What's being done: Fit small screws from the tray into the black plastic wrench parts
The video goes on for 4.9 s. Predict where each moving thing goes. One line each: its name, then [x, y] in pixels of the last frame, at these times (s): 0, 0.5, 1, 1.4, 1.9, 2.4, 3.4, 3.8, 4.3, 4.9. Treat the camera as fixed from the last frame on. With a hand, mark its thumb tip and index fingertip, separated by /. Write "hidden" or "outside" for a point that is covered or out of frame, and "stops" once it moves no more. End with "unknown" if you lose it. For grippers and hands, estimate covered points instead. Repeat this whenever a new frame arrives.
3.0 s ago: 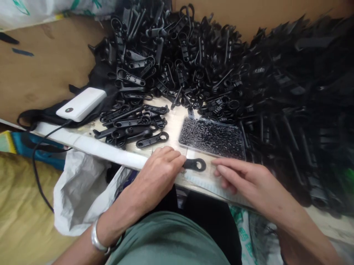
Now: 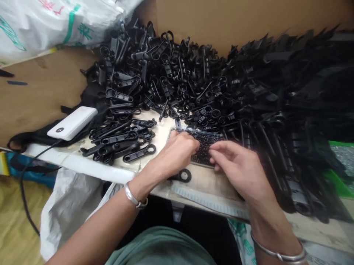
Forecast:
small screw: hidden hidden hidden [191, 146] [190, 148] [190, 148] [193, 148] [194, 153] stops
left hand: [191, 148]/[193, 156] [190, 146]/[192, 146] [184, 145]/[188, 144] [189, 148]/[192, 152] [186, 149]/[190, 152] [185, 145]/[183, 155] [189, 149]/[193, 153] [188, 152]/[193, 155] [189, 156]/[193, 157] [189, 158]/[195, 159]
right hand: [211, 150]/[209, 150] [192, 146]/[193, 146] [192, 146]/[194, 145] [191, 148]/[194, 144] [190, 149]/[193, 145] [190, 148]/[194, 145] [193, 149]/[196, 146] [198, 153]/[198, 146] [196, 156]/[199, 151] [195, 158]/[198, 152]

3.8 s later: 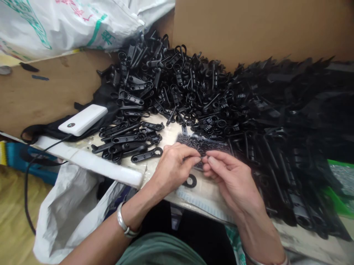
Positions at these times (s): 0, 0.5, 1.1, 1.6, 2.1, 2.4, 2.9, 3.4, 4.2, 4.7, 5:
black plastic wrench part: [187, 181] [187, 181] [187, 181] [187, 181] [187, 181] [177, 181] [176, 183] [176, 180] stops
small screw: [204, 158] [204, 161] [202, 160] [203, 160] [197, 171] [191, 181] hidden hidden hidden hidden hidden
left hand: [198, 157]/[203, 160] [199, 161]/[203, 162] [199, 163]/[204, 164] [200, 161]/[205, 163] [187, 174]/[190, 169] [170, 184]/[175, 181] [172, 187]/[176, 187] [172, 189]/[187, 188] [177, 191]/[181, 196] [174, 189]/[184, 189] [175, 190]/[182, 191]
right hand: [209, 158]/[208, 153] [207, 162]/[208, 157] [205, 164]/[207, 158] [204, 163]/[204, 159] [199, 173]/[197, 173] [195, 184]/[193, 185] [192, 186]/[190, 190] [189, 185]/[188, 191] [195, 188]/[189, 196] [192, 184]/[197, 197] [200, 189]/[194, 196]

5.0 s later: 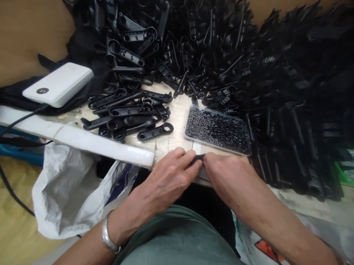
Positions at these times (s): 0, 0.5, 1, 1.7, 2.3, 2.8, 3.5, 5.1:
black plastic wrench part: [197, 158] [199, 158] [197, 158] [196, 160] [195, 159] [207, 160] [213, 160] outside
left hand: [194, 169]/[198, 169] [193, 169]/[198, 167] [189, 168]/[201, 166] [183, 164]/[196, 161] [182, 168]/[202, 167] [187, 171]/[216, 166] [202, 171]/[219, 161] [162, 129]/[161, 125]
right hand: [218, 166]/[212, 174] [211, 165]/[212, 176] [208, 163]/[215, 177] [219, 170]/[208, 174] [210, 159]/[215, 172] [232, 163]/[220, 151] [222, 161]/[215, 149] [348, 156]/outside

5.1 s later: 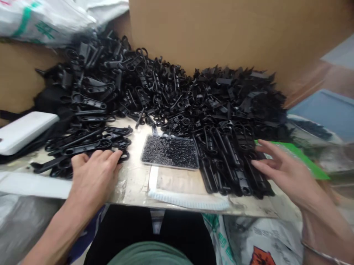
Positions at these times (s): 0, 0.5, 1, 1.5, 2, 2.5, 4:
black plastic wrench part: [115, 157] [133, 170] [140, 181] [143, 184] stops
left hand: [117, 161]/[118, 157] [128, 176]/[137, 172] [135, 188]/[145, 179] [142, 190]/[148, 177] [139, 165]/[141, 169] [157, 154]/[159, 160] [155, 152]/[161, 144]

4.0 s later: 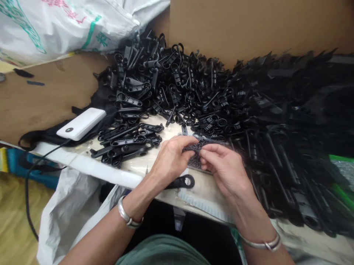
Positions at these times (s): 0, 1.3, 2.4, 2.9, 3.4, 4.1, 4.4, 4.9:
small screw: [199, 150] [200, 167] [192, 185] hidden hidden hidden hidden hidden
left hand: [192, 152]/[199, 144] [204, 169]/[197, 161] [171, 189]/[180, 180] [171, 190]/[172, 194] [173, 190]/[174, 195] [172, 188]/[175, 197] [174, 188]/[176, 197] [169, 195]/[181, 196]
right hand: [199, 151]/[202, 150] [203, 171]/[204, 165] [197, 187]/[195, 190] [191, 188]/[190, 190] [187, 188]/[189, 194] [191, 185]/[194, 195] [198, 190]/[190, 196] [191, 185]/[193, 196]

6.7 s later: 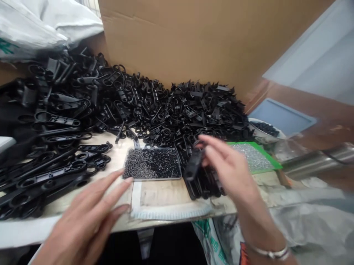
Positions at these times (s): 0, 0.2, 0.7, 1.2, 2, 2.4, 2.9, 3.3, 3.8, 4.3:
black plastic wrench part: [194, 163] [220, 133] hidden hidden hidden hidden hidden hidden hidden hidden
black plastic wrench part: hidden hidden hidden [48, 188] [120, 203] [126, 197] stops
left hand: [118, 206]/[131, 182] [81, 190]/[90, 174] [85, 176]/[85, 185] [61, 174]/[60, 167] [115, 205]/[116, 178] [127, 204]/[139, 190] [133, 173]/[134, 183] [130, 169]/[136, 178] [132, 168]/[136, 178] [134, 167]/[133, 176]
right hand: [206, 147]/[199, 136] [225, 124]/[216, 118] unknown

